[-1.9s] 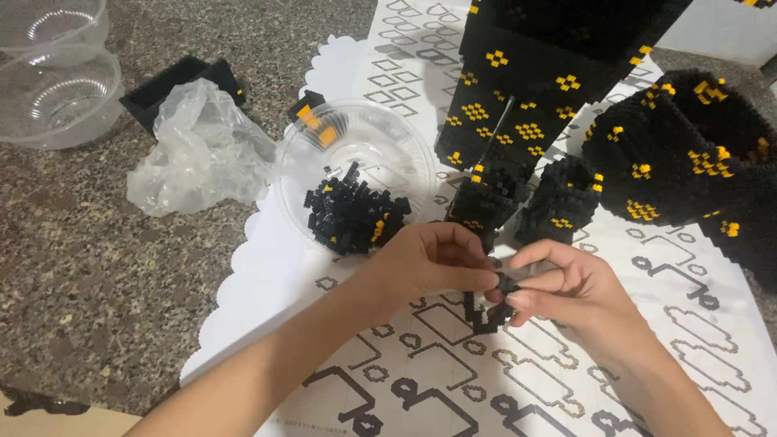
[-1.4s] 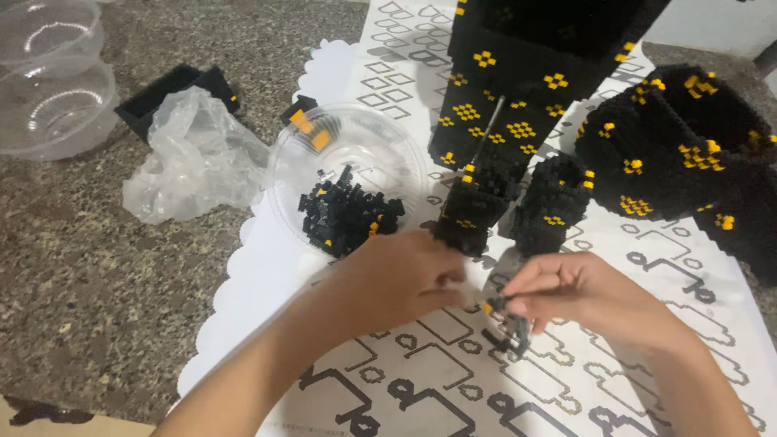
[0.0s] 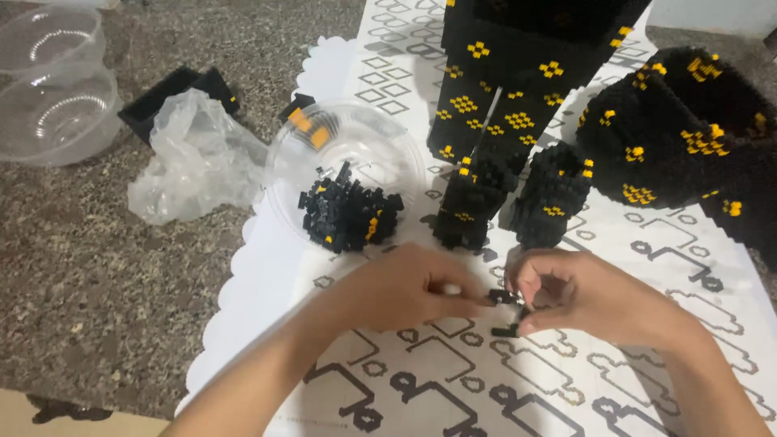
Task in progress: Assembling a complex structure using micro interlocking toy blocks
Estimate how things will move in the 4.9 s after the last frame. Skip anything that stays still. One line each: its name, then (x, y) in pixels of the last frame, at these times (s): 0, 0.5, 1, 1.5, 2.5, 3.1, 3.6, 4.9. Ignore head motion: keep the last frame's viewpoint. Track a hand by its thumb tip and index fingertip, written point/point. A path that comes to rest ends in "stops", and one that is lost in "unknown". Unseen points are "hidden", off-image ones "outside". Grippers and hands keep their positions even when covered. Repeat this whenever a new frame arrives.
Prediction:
small black and yellow block ring: (509, 312) (510, 322) (511, 314) (506, 316) (509, 316) (512, 313) (514, 321) (503, 328)
small white plastic hammer: (488, 310) (509, 299) (503, 311) (497, 296) (509, 297) (503, 315) (467, 281) (467, 281)
left hand: (488, 314)/(481, 315) (488, 305)/(500, 306) (483, 314)/(486, 312) (482, 290)/(485, 289) (494, 296)/(503, 295) (484, 308)/(487, 311) (455, 264)/(464, 261) (309, 194)/(319, 181)
right hand: (512, 332)/(537, 307) (510, 331)/(538, 306) (514, 334)/(536, 309) (514, 333)/(534, 311) (513, 331)/(535, 306) (517, 333)/(525, 301) (520, 351)/(505, 302) (502, 323)/(507, 321)

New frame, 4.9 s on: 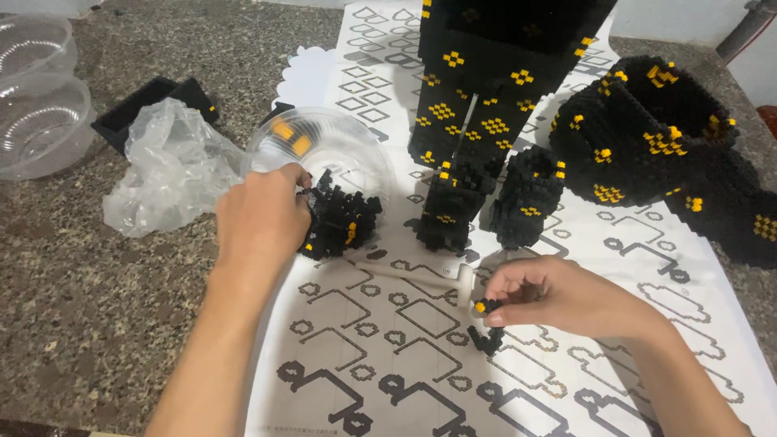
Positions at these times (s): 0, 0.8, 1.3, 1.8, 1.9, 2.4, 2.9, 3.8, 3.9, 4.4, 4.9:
small black and yellow block ring: (488, 324) (478, 309) (475, 290) (473, 291) (469, 291) (478, 285) (478, 276) (477, 281) (475, 281) (475, 283) (475, 291)
tiny black block: hidden (317, 159) (342, 161) hidden hidden hidden hidden hidden hidden hidden hidden
left hand: (293, 200)/(303, 187) (309, 168)/(312, 159) (329, 172)/(346, 162) (454, 248)/(472, 241) (466, 262)/(484, 257) (468, 262)/(483, 250) (469, 263)/(469, 251) (467, 262)/(469, 258) (465, 263)/(468, 258) (472, 267)/(467, 258) (470, 274)/(462, 261)
right hand: (487, 320)/(492, 318) (485, 309)/(486, 301) (480, 284)/(474, 271) (479, 288)/(470, 268) (479, 288)/(466, 265) (491, 272)/(476, 259) (494, 265)/(483, 250) (492, 270)/(482, 259) (491, 271)/(478, 260) (490, 277)/(475, 237) (486, 289)/(472, 247)

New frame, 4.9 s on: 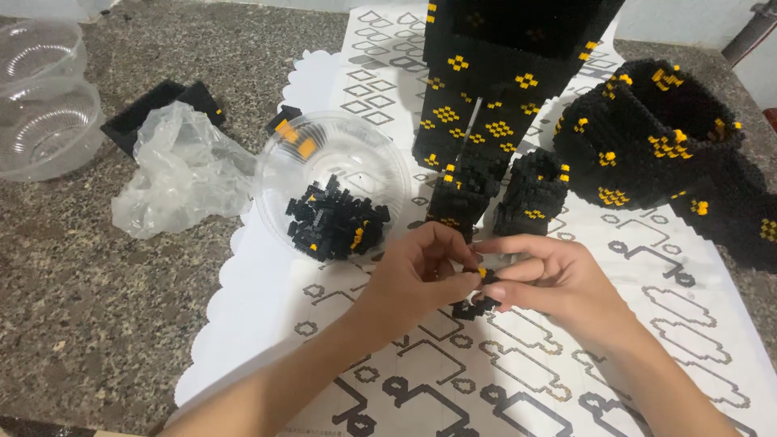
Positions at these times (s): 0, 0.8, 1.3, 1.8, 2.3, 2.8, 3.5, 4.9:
small black and yellow block ring: (478, 294) (479, 298) (505, 307) (505, 308) (507, 311) (505, 308) (496, 308) (492, 311)
small white plastic hammer: hidden hidden (465, 277) (482, 288) (503, 286) (490, 293) (484, 311) (482, 302)
left hand: (474, 277)/(466, 264) (475, 279)/(458, 266) (453, 283)/(452, 266) (468, 286)/(481, 277) (481, 297)/(500, 272) (462, 290)/(488, 280) (465, 318)/(481, 301) (471, 310)/(482, 286)
right hand: (490, 292)/(476, 250) (486, 292)/(480, 266) (505, 303)/(499, 285) (509, 308)/(497, 285) (510, 305)/(500, 282) (510, 307)/(496, 279) (491, 305)/(485, 287) (490, 299)/(481, 284)

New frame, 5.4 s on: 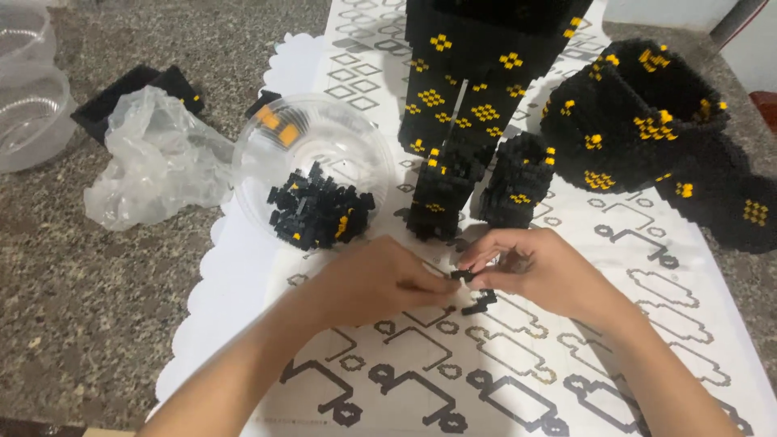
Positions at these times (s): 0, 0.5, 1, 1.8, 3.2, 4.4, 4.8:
small black and yellow block ring: (475, 291) (469, 292) (469, 292) (470, 294) (479, 309) stops
small white plastic hammer: (461, 293) (451, 261) (446, 264) (441, 267) (434, 270) stops
left hand: (447, 300)/(456, 287) (441, 262)/(451, 250) (437, 261)/(447, 253) (426, 272)/(426, 270) (315, 183)/(323, 178) (339, 193)/(347, 187) (338, 200)/(345, 198)
right hand: (472, 285)/(464, 271) (473, 282)/(466, 269) (471, 287)/(466, 271) (474, 291)/(469, 272) (478, 302)/(483, 290) stops

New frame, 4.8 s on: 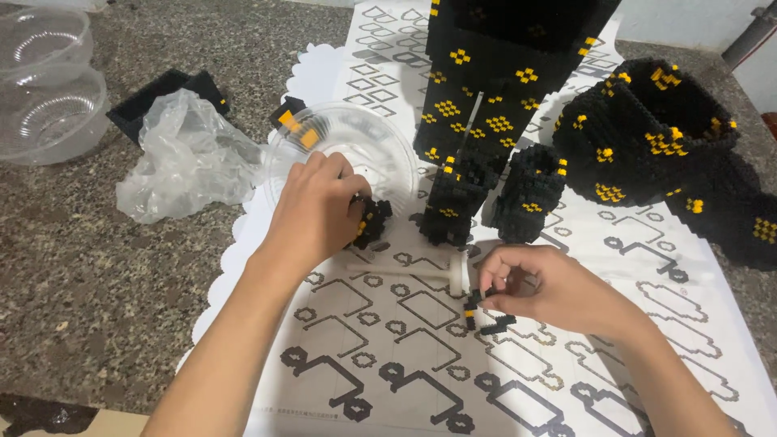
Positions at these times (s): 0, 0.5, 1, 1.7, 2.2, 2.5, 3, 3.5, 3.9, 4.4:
small black oblong brick: hidden (363, 290) (363, 290) (342, 158) hidden hidden hidden hidden hidden hidden
left hand: (354, 203)/(361, 202) (350, 203)/(359, 204) (362, 205)/(367, 198) (335, 171)/(349, 145) (309, 233)/(311, 228) (312, 224)/(316, 223) (318, 204)/(314, 215) (319, 185)/(325, 192) (329, 242)/(340, 234) (342, 241)/(349, 238)

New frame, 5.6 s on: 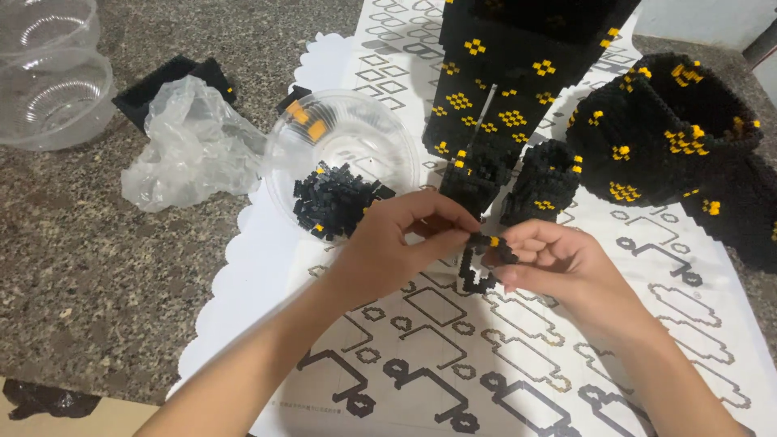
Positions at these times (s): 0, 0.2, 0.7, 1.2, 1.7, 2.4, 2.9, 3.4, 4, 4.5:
small black and yellow block ring: (486, 262) (484, 260) (478, 266) (475, 263) (471, 271) (468, 271) (468, 270) (468, 271) (471, 266) (469, 264)
left hand: (462, 234)/(474, 229) (464, 235)/(477, 226) (470, 241)/(484, 233) (469, 247)/(483, 233) (471, 255)/(483, 247) (470, 250)/(481, 242) (474, 246)/(483, 242) (473, 247)/(483, 243) (471, 250)/(482, 219) (467, 251)/(475, 223)
right hand: (502, 277)/(501, 251) (498, 277)/(495, 248) (493, 266)/(480, 262) (488, 262)/(480, 262) (481, 281)/(484, 271) (488, 263)/(479, 268) (489, 263)/(482, 266) (490, 264)/(483, 266) (494, 263)/(479, 248) (495, 261)/(487, 249)

